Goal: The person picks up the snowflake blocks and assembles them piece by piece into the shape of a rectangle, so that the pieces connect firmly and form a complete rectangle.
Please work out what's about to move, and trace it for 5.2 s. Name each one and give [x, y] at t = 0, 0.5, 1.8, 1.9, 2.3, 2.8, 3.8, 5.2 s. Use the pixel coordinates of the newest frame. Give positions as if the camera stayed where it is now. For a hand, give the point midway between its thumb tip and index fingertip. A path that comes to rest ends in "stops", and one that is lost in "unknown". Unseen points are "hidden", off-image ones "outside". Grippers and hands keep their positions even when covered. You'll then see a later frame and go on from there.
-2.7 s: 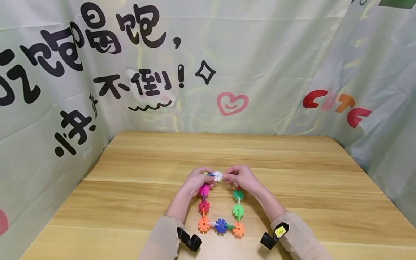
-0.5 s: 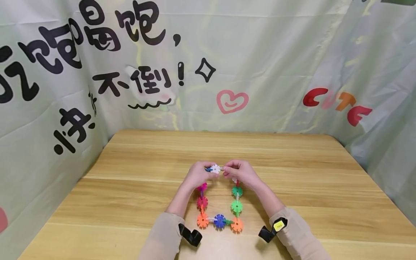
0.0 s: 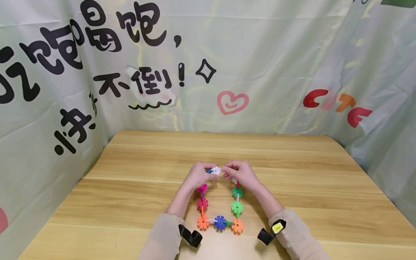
right hand: [227, 170] [227, 173] [226, 173] [226, 173] [227, 173] [229, 172] [227, 173] [233, 178]

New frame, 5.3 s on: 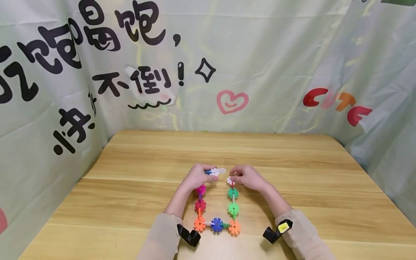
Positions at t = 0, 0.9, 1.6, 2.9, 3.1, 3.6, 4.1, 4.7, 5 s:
multicolored snowflake block frame: [217, 201] [218, 198] [218, 198] [219, 199] [218, 198] [218, 197] [218, 192] [220, 189] [220, 186]
translucent white snowflake block: [222, 171] [223, 172] [222, 172] [223, 173] [222, 171] [221, 171] [218, 166] [214, 162] [210, 160]
left hand: [221, 173] [221, 174] [222, 174] [222, 174] [221, 173] [219, 172] [215, 169] [212, 166] [209, 165]
right hand: [233, 177] [235, 170] [234, 171] [234, 171] [234, 171] [243, 188] [241, 195] [239, 190] [240, 184]

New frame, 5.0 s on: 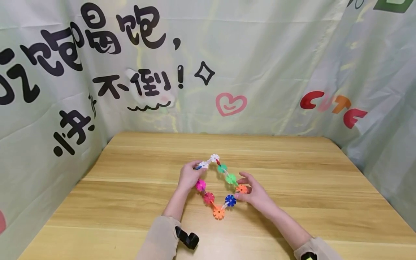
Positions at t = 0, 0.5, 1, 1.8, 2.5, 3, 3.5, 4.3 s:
right hand: [239, 185] [245, 181] [250, 174] [247, 174] [230, 154] [212, 158] stops

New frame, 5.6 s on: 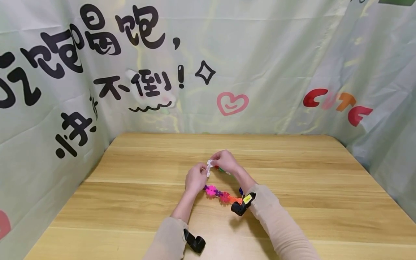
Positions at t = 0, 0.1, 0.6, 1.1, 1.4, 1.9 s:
right hand: [213, 163] [214, 163] [213, 163] [226, 158] [243, 166] [246, 177]

